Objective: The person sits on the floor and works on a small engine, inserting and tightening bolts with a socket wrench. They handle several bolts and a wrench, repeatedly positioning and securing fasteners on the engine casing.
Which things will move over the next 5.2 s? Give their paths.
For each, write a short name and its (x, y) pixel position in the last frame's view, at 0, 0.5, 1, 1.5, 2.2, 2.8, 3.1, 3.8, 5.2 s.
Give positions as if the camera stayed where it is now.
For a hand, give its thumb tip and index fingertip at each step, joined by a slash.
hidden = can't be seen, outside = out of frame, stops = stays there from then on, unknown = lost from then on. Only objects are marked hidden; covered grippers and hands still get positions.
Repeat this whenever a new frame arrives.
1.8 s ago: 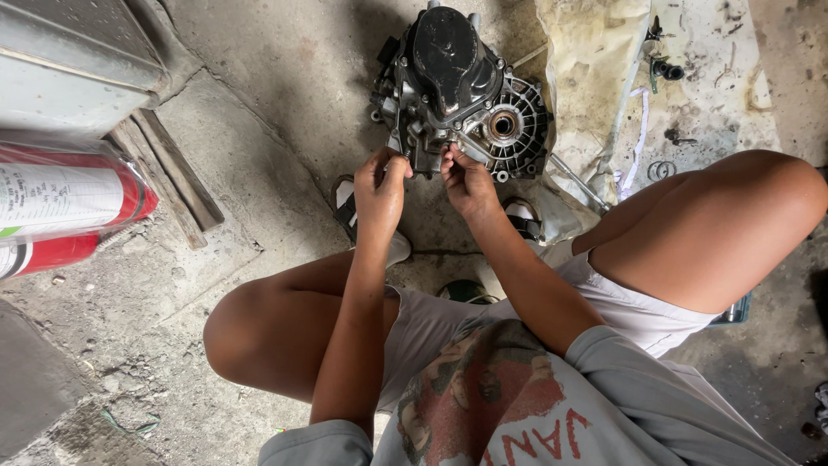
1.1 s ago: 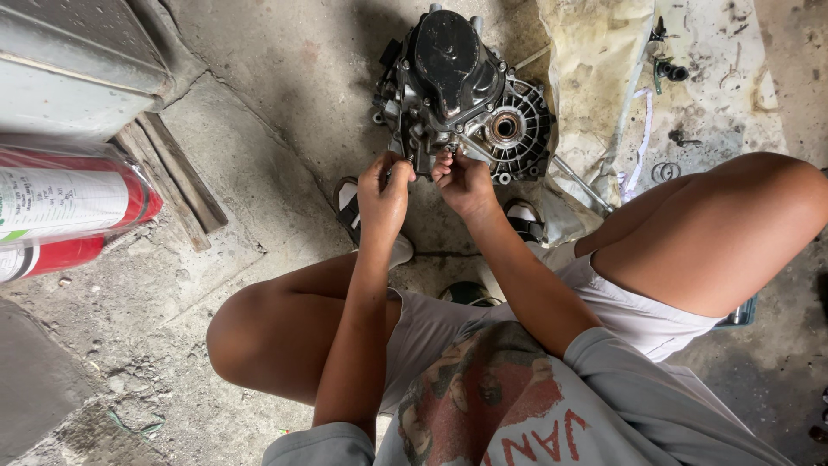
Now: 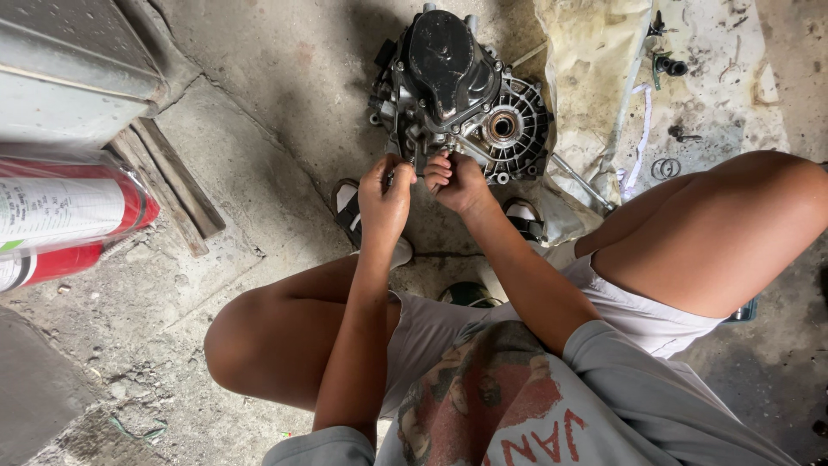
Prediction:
left hand: (406, 167)/(409, 181) (407, 166)/(411, 179) (408, 166)/(413, 178) (408, 166)/(414, 177) (411, 166)/(414, 178) (411, 167)/(417, 175) (407, 167)/(413, 175) (406, 142)/(416, 148) (403, 144)/(413, 152)
right hand: (444, 151)/(447, 151) (451, 151)/(449, 150) (452, 150)/(447, 150) (456, 146)/(450, 149) (455, 148)/(451, 147) (448, 149)/(452, 156) (448, 143)/(447, 151) stops

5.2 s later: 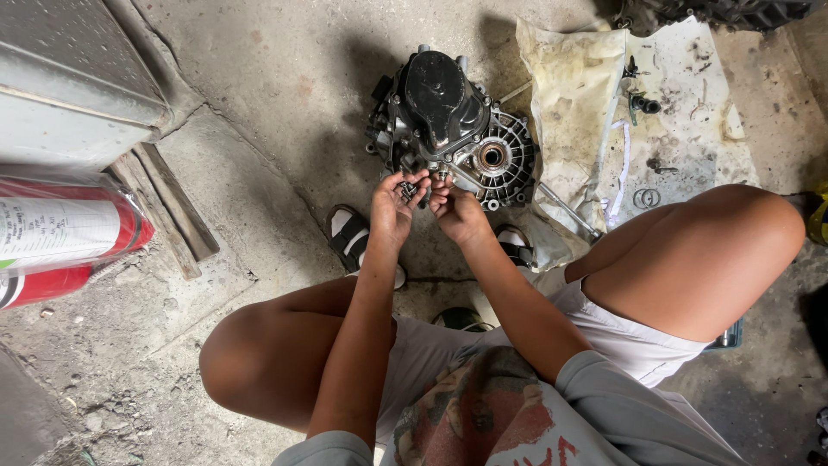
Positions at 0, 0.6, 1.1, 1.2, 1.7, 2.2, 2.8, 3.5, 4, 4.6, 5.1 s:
handful of small bolts: (406, 192) (401, 190) (399, 189) (398, 190) (399, 189) (401, 187) (402, 185) (414, 188) (390, 199) stops
small steel bolt: hidden hidden hidden hidden hidden hidden hidden (418, 188) (429, 188) (436, 174) (439, 173)
left hand: (398, 172)/(407, 180) (394, 171)/(404, 178) (392, 170)/(401, 178) (390, 170)/(399, 177) (391, 169)/(401, 178) (387, 167)/(399, 176) (385, 167)/(398, 174) (396, 169)/(407, 173) (379, 175)/(392, 181) stops
right hand: (446, 171)/(437, 170) (450, 170)/(437, 169) (449, 169)/(439, 172) (447, 165)/(439, 169) (449, 166)/(434, 171) (445, 167)/(440, 175) (446, 171)/(442, 174) (423, 201)/(425, 179) (428, 185)/(427, 181) (434, 167)/(433, 162) (438, 168)/(433, 158)

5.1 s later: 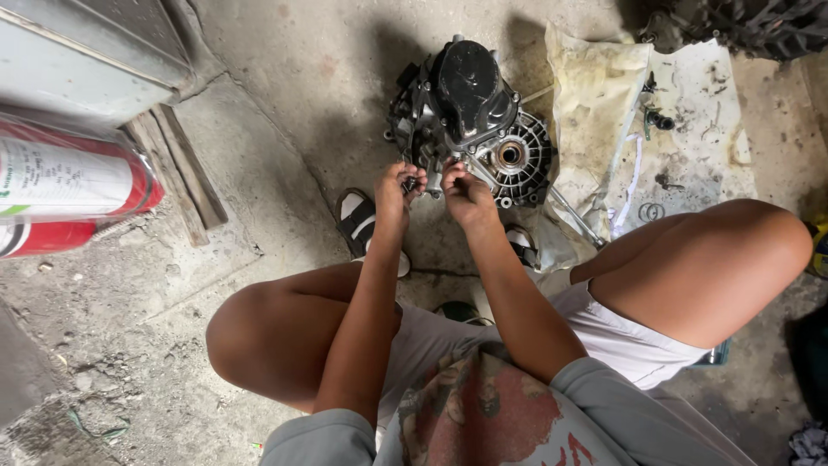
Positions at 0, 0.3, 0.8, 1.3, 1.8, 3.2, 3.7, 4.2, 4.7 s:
handful of small bolts: (409, 185) (406, 180) (382, 171) (388, 171) (386, 179) (388, 183) (393, 184) (406, 171) (400, 172)
left hand: (399, 158)/(413, 165) (396, 152)/(410, 159) (366, 145)/(381, 149) (374, 146)/(389, 151) (374, 150)/(386, 156) (378, 161)/(389, 167) (382, 163)/(393, 169) (394, 150)/(407, 158) (391, 150)/(403, 157)
right hand: (456, 160)/(453, 150) (457, 156)/(453, 148) (461, 151)/(452, 147) (459, 151)/(450, 151) (455, 146)/(449, 150) (452, 161)/(440, 161) (459, 177)/(452, 185) (533, 198)/(541, 196) (518, 212)/(522, 195)

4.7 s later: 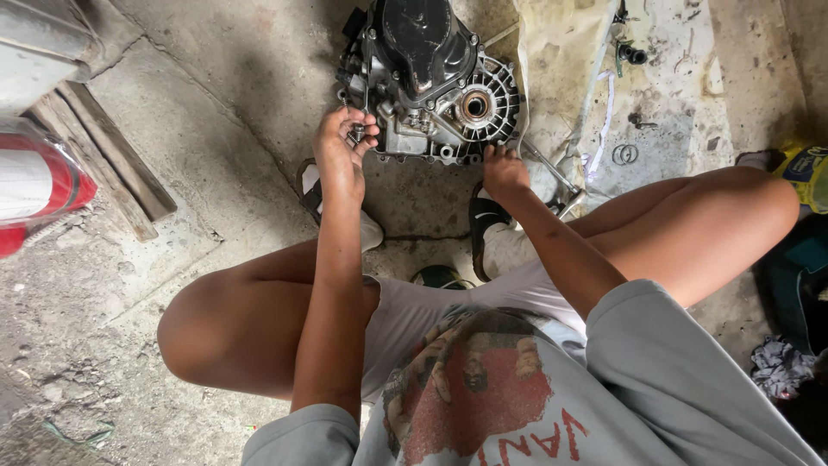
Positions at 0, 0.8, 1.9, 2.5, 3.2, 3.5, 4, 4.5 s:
chrome socket wrench with long extension: (550, 168) (550, 168) (550, 168) (550, 168) (550, 168) (553, 170) (601, 185) (599, 225)
handful of small bolts: (354, 133) (372, 136) hidden (423, 198) hidden hidden hidden hidden
left hand: (340, 110)/(356, 116) (356, 109)/(373, 119) (421, 178)/(416, 194) (413, 169)/(429, 181) (428, 198)/(421, 210) (394, 231)/(388, 227) (466, 209)/(473, 179) (588, 168)/(589, 168)
right hand: (489, 166)/(492, 147) (477, 172)/(484, 179) (438, 185)/(431, 176) (448, 208)/(438, 185) (622, 178)/(618, 169) (559, 190)/(587, 185) (595, 216)/(593, 216) (583, 254)/(580, 254)

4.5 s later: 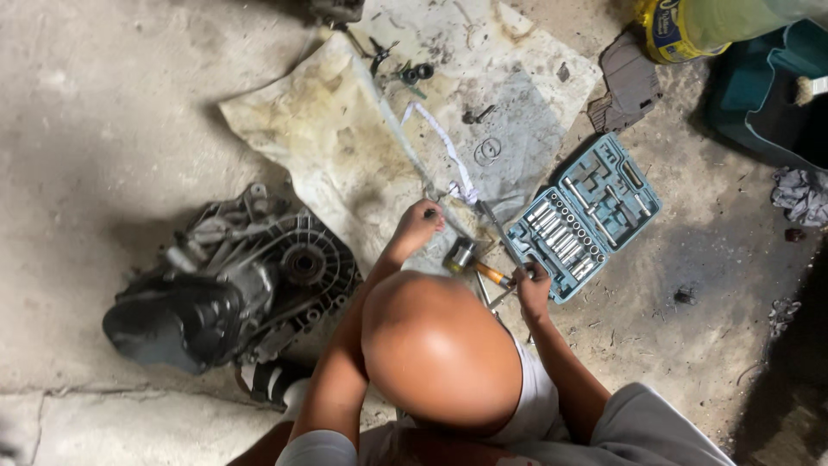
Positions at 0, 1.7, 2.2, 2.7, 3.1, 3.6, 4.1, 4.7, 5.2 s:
chrome socket wrench with long extension: (503, 237) (481, 218) (481, 218) (481, 218) (481, 218) (481, 218) (479, 216) (478, 223) (624, 299)
right hand: (517, 260)/(516, 260) outside (460, 118)/(461, 115) (425, 237)/(417, 245) (382, 220)/(367, 236) (476, 128)/(478, 120) (474, 236)/(499, 229) (482, 244)/(494, 228) (719, 226)/(694, 199)

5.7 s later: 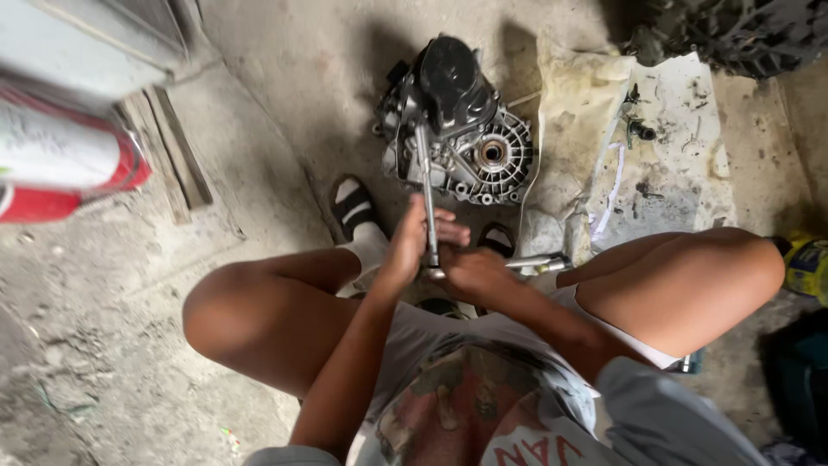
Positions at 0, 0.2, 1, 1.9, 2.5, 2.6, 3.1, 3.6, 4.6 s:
chrome socket wrench with long extension: (428, 194) (443, 212) (433, 206) (440, 202) stops
left hand: (411, 204)/(447, 223) (442, 220)/(448, 243) (437, 202)/(435, 229) (448, 199)/(446, 224) (451, 198)/(449, 225) (452, 200)/(450, 226) (453, 202)/(450, 229) (451, 205)/(450, 228) (450, 197)/(449, 211)
right hand: (429, 283)/(448, 259) (437, 289)/(445, 286) (435, 287)/(430, 275) (471, 298)/(470, 296) (470, 294)/(465, 288) (458, 281)/(456, 281) (457, 282)/(451, 283) (456, 285)/(446, 284) (467, 292)/(459, 282)

